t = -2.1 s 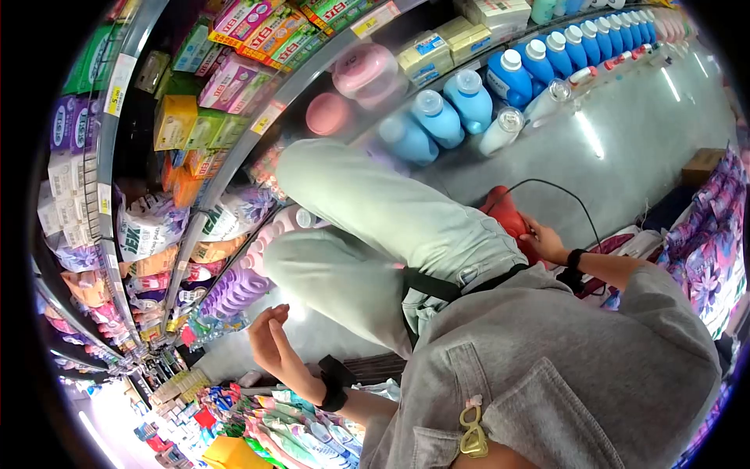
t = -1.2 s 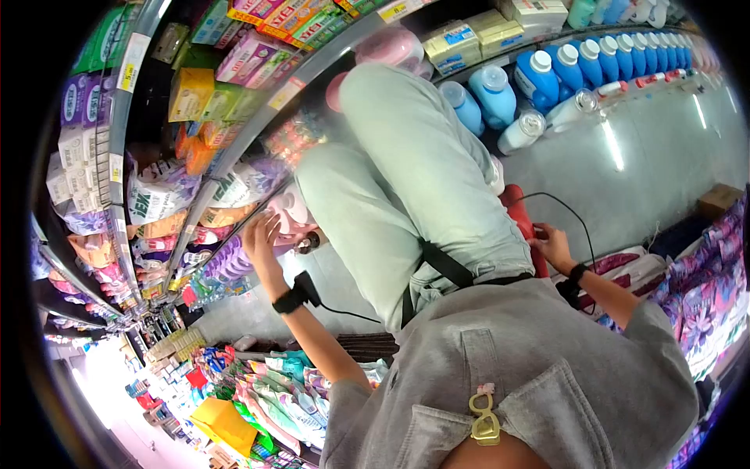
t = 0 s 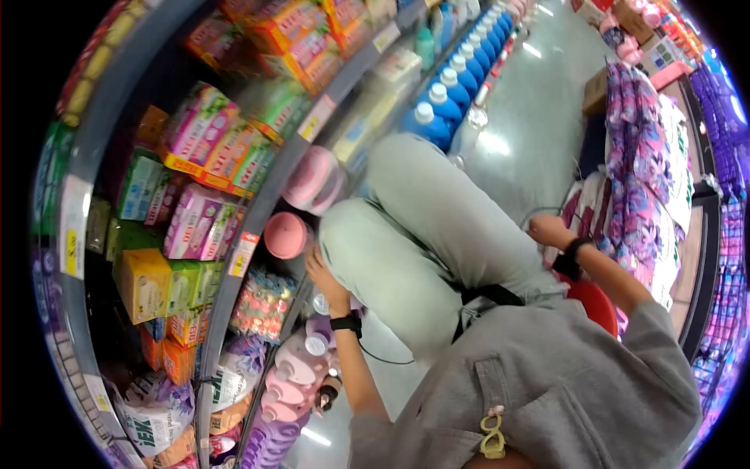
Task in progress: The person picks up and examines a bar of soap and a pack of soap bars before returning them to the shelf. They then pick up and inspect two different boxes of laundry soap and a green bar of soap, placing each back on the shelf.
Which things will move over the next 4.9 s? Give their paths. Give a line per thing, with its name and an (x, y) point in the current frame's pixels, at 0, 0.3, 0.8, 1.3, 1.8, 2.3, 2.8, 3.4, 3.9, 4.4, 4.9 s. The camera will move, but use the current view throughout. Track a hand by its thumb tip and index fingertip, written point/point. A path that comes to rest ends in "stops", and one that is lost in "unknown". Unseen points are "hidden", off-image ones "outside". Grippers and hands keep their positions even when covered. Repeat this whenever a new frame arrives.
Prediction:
pink Liby laundry soap twin pack: (197, 127) (197, 127) (197, 127) (197, 127) (197, 127) (201, 120) (402, 159) (549, 247) (553, 271) (554, 272) (567, 243)
left hand: (346, 257)/(316, 245) (361, 240)/(354, 216) (371, 233)/(365, 210) (365, 227)/(357, 217) (253, 99)/(226, 70) (215, 134)/(180, 101) (434, 184)/(382, 135) (542, 239)/(536, 224) (420, 212)/(419, 205) (462, 162)/(456, 156) (391, 134)/(391, 131)
right hand: (533, 233)/(536, 229) (611, 233)/(619, 235) (587, 305)/(596, 298) (582, 304)/(589, 294) (583, 295)/(593, 290) (587, 286)/(592, 285) (561, 198)/(557, 156) (561, 233)/(546, 211) (570, 256)/(557, 244) (575, 261)/(559, 246) (587, 240)/(578, 216)

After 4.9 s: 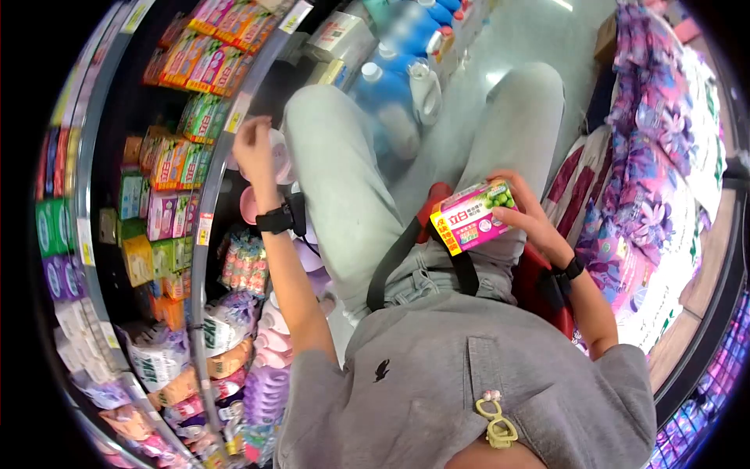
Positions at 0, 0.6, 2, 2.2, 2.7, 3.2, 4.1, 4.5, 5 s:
pink Liby laundry soap twin pack: (475, 217) (507, 198) (508, 98) (515, 112) (523, 124) (519, 122) (515, 118) (502, 121) (477, 130)
left hand: (262, 123)/(265, 119) (392, 116)/(395, 112) (505, 63)/(501, 45) (516, 92)/(515, 59) (524, 118)/(525, 74) (516, 118)/(519, 74) (503, 117)/(501, 72) (477, 130)/(478, 79) (450, 140)/(451, 92)
right hand: (493, 216)/(490, 180) (551, 182)/(531, 159) (557, 84)/(536, 71) (565, 98)/(544, 89) (569, 109)/(547, 98) (570, 110)/(544, 95) (588, 150)/(605, 122) (613, 170)/(633, 137) (572, 157)/(600, 127)

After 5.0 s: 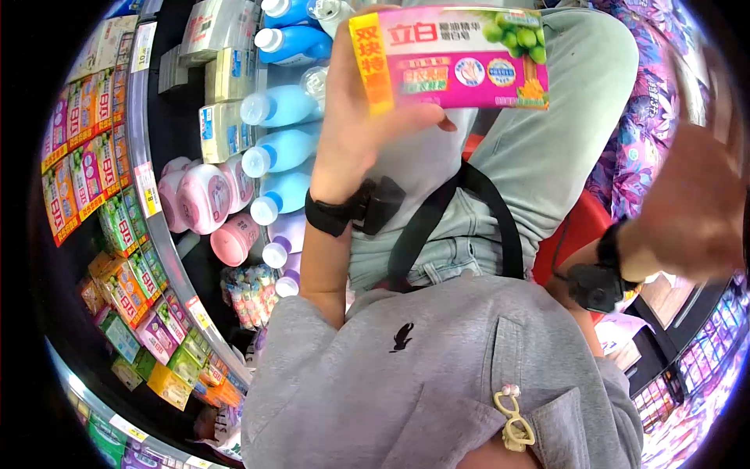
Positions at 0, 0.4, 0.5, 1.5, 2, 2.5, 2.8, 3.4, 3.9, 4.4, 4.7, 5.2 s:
pink Liby laundry soap twin pack: (451, 60) (449, 122) (448, 136) (494, 140) (545, 163) (546, 160) (540, 164) (538, 155) (536, 148) (504, 132) (517, 134) (511, 145)
left hand: (437, 111)/(396, 21) (454, 189)/(385, 34) (461, 189)/(398, 48) (488, 180)/(431, 58) (522, 214)/(489, 93) (532, 224)/(497, 92) (533, 230)/(499, 97) (526, 225)/(484, 97) (530, 218)/(474, 82) (429, 123)/(443, 85) (428, 115)/(449, 89) (489, 181)/(460, 118)
right hand: (650, 113)/(670, 57) (496, 111)/(481, 72) (512, 112)/(472, 91) (579, 116)/(491, 85) (607, 171)/(556, 125) (602, 172)/(569, 132) (590, 160)/(568, 127) (603, 161)/(567, 127) (600, 151)/(561, 119) (575, 111)/(525, 94) (595, 115)/(547, 98) (627, 122)/(559, 95)

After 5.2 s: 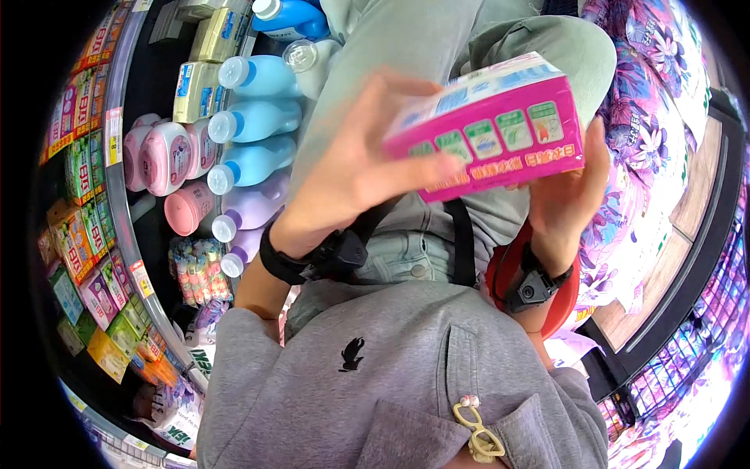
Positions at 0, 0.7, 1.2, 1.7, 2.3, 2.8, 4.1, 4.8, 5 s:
pink Liby laundry soap twin pack: (486, 129) (461, 175) (466, 164) (470, 156) (464, 145) (468, 132) (492, 173) (188, 90) (106, 192)
left hand: (459, 156)/(437, 94) (507, 217)/(501, 173) (502, 206)/(498, 165) (516, 211)/(501, 153) (505, 194)/(492, 149) (503, 177)/(493, 132) (482, 242)/(465, 172) (311, 120)/(197, 75) (119, 217)/(115, 158)
right hand: (609, 128)/(543, 91) (494, 157)/(475, 103) (521, 162)/(486, 96) (538, 178)/(512, 86) (514, 159)/(500, 83) (520, 149)/(493, 76) (547, 180)/(510, 96) outside (164, 160)/(144, 95)

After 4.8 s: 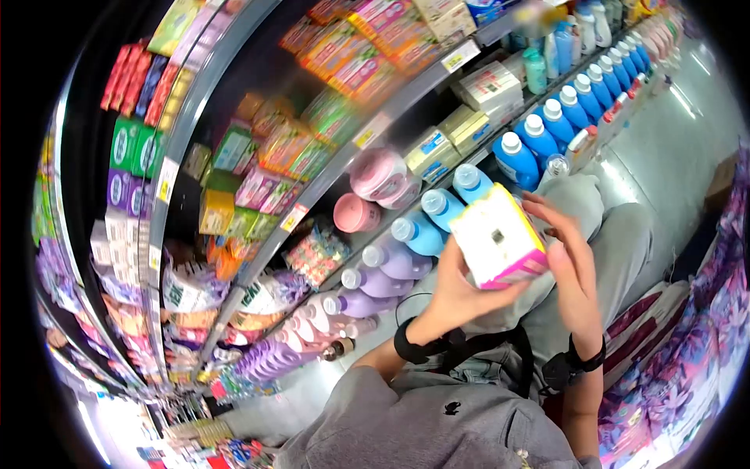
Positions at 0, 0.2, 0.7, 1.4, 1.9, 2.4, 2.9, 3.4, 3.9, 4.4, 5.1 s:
pink Liby laundry soap twin pack: (499, 238) (430, 212) (404, 213) (277, 106) (261, 126) (269, 124) (305, 97) (304, 95) (321, 130) (318, 121) (315, 106)
left hand: (521, 288)/(497, 222) (436, 246)/(437, 208) (343, 267)/(342, 200) (253, 117)/(249, 115) (249, 140)/(237, 131) (259, 144)/(243, 132) (290, 113)/(271, 101) (291, 111)/(270, 100) (299, 147)/(278, 125) (279, 159)/(262, 131) (280, 162)/(268, 133)
right hand: (548, 250)/(540, 204) (470, 251)/(470, 199) (394, 232)/(395, 165) (315, 355)/(297, 338) (304, 437)/(248, 454) (306, 441)/(285, 405) (320, 447)/(268, 388) (302, 317)/(290, 272) (322, 132)/(288, 104) (305, 142)/(283, 116) (305, 114)/(291, 105)

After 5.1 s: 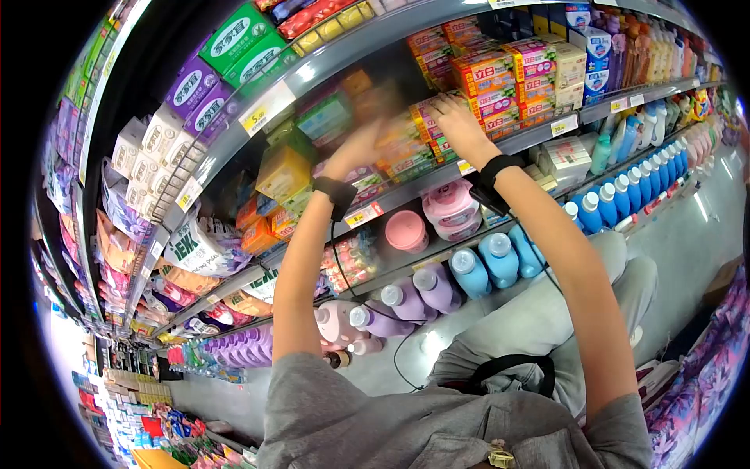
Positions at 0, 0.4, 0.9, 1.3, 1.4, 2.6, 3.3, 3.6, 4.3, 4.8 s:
green wrapped soap bar: (325, 118) (325, 118) (325, 118) hidden hidden hidden hidden hidden (368, 133) (545, 266)
left hand: (391, 153)/(388, 118) (395, 110)/(391, 102) (397, 105)/(389, 93) (388, 120)/(385, 107) (387, 122)/(386, 112) (389, 115)/(389, 114) (336, 145)/(343, 130) (346, 146)/(352, 123) (375, 104)/(379, 115) (540, 285)/(535, 236)
right hand: (442, 119)/(431, 104) (508, 186)/(497, 173) (554, 222)/(550, 219) (549, 233)/(544, 230) (547, 234)/(542, 231) (540, 244)/(540, 240) (539, 247)/(540, 242) (542, 252)/(543, 248) (546, 258)/(548, 253) (558, 261)/(523, 255)

